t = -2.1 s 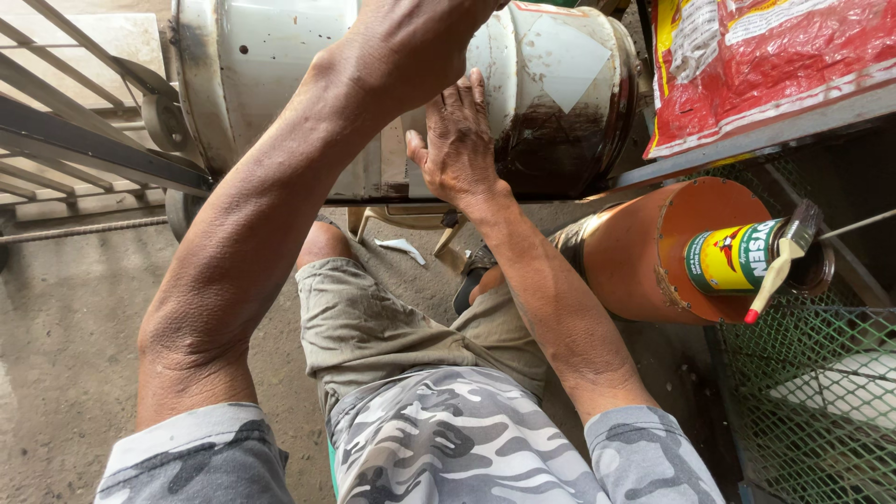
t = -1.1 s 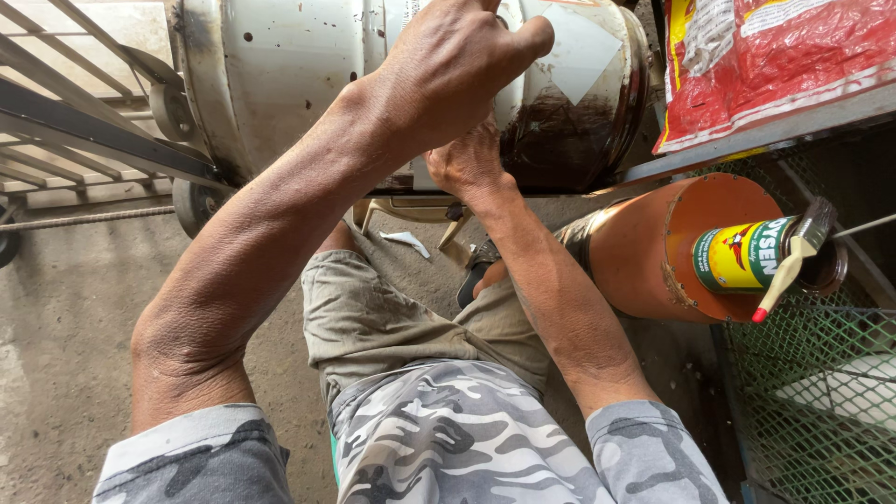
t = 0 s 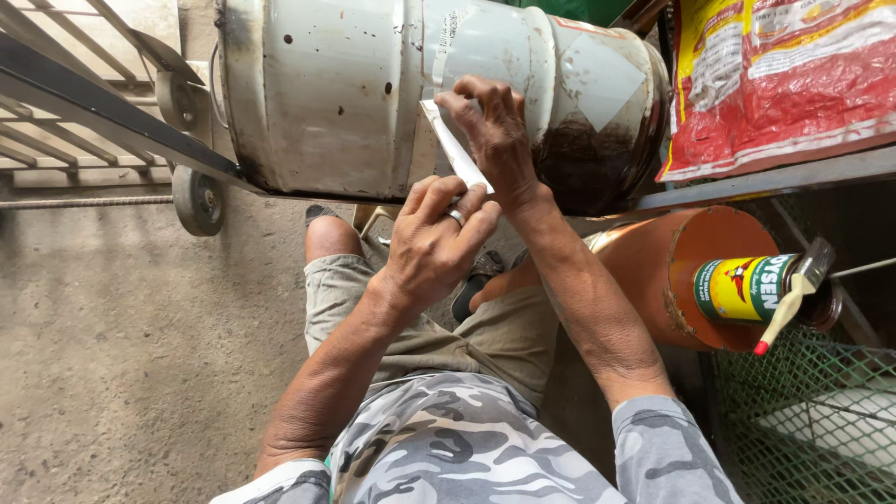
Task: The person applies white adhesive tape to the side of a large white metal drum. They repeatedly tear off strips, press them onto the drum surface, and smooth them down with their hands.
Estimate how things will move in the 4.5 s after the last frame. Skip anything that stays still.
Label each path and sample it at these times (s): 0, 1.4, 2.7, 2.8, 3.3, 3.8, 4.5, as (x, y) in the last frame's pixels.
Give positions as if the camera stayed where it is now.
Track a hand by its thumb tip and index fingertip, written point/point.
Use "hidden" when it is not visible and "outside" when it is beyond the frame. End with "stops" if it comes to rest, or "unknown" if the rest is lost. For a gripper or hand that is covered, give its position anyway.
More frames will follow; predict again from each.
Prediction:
white adhesive tape strip: (455, 147) (445, 137) (455, 178) (456, 178) (452, 193) (447, 213) (440, 230)
left hand: (478, 226)/(490, 199) (375, 154)/(372, 111) (361, 165)/(372, 115) (360, 166)/(371, 114) (362, 164)/(373, 115) stops
right hand: (446, 128)/(442, 92) (437, 117)/(432, 117) (449, 181)/(455, 170) (447, 186)/(454, 173) (448, 205)/(454, 194) (441, 260)/(450, 216) (442, 310)/(451, 245)

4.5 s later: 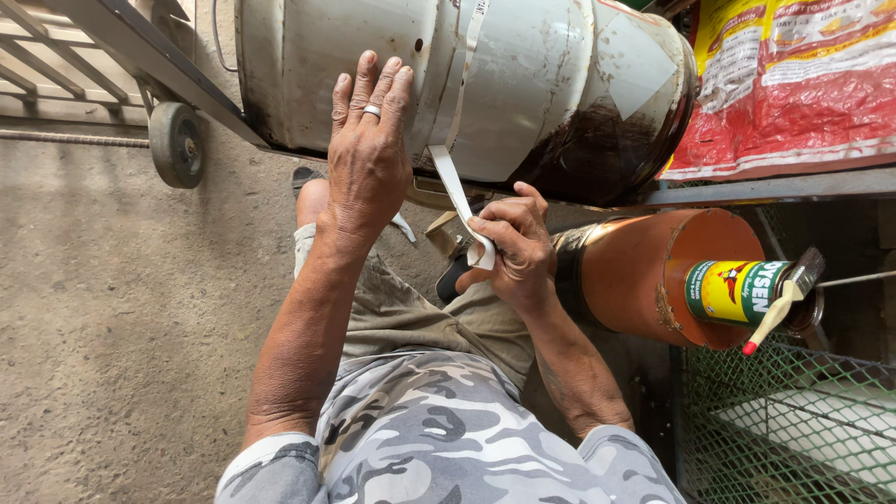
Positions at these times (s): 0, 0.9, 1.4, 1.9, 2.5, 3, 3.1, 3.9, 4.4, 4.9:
white adhesive tape strip: (461, 207) (450, 222) (443, 233) (446, 242) (428, 199) (423, 204) (430, 221) (440, 251) (452, 247) (467, 238)
left hand: (385, 123)/(401, 72) (431, 191)/(433, 195) (434, 196)/(438, 204) (433, 199)/(438, 213) (426, 203)/(431, 214) (423, 213)/(428, 225) (435, 231)/(439, 243) (444, 244)/(428, 216) (442, 242)/(450, 228) (424, 258)/(458, 263)
right hand: (453, 291)/(470, 224) (449, 269)/(456, 251) (458, 274)/(446, 261) (452, 296)/(454, 263) (503, 244)/(503, 201) (483, 159)/(487, 89) (481, 159)/(486, 88) (454, 266)/(445, 230) (451, 250)/(447, 246) (488, 224)/(471, 219)

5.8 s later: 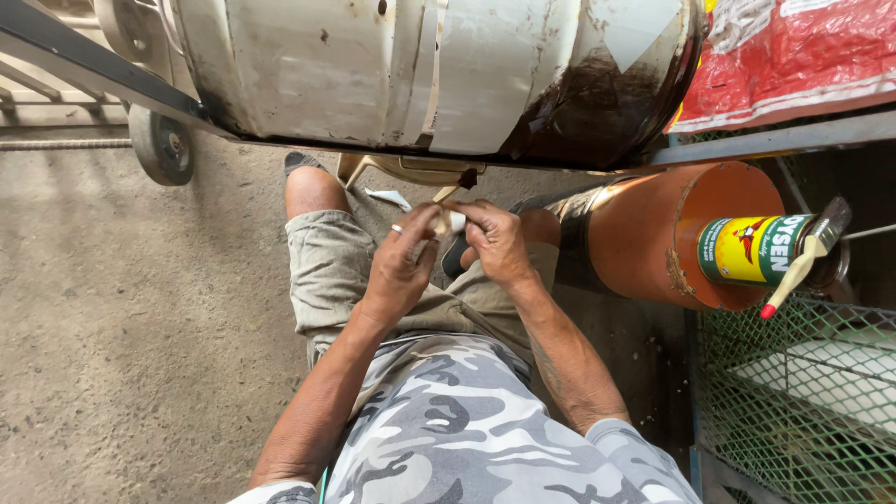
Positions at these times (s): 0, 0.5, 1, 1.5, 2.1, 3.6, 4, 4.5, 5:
white adhesive tape strip: (448, 221) (456, 232) (458, 231) (454, 237) (446, 242) hidden hidden (429, 210) (425, 210)
left hand: (435, 247)/(436, 208) (444, 239)/(445, 228) (447, 245)/(447, 237) (453, 244)/(438, 235) (438, 241)/(434, 233) (424, 218)/(426, 191) (426, 203)/(427, 191) (409, 201)/(405, 200) (413, 200)/(411, 201)
right hand: (473, 228)/(450, 206) (472, 235)/(453, 223) (460, 235)/(456, 219) (456, 234)/(451, 233) (444, 259)/(434, 222) (485, 186)/(474, 162) (495, 79)/(498, 10) (491, 92)/(498, 24) (488, 97)/(495, 29)

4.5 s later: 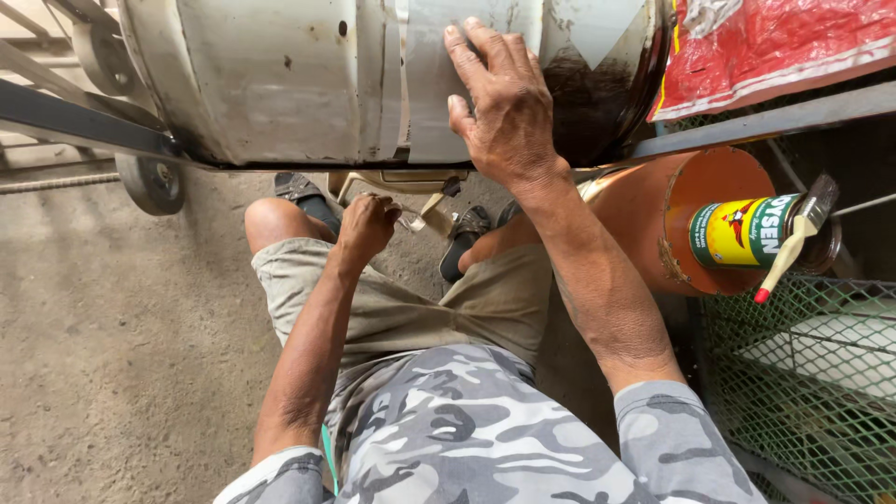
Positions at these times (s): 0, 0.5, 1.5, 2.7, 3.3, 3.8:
white adhesive tape strip: (410, 220) (408, 219) (421, 221) (454, 267) stops
left hand: (396, 208)/(393, 208) (401, 207)/(400, 208) (408, 207)/(409, 199) (425, 212)/(424, 196) (416, 40)/(411, 11) (408, 9)/outside

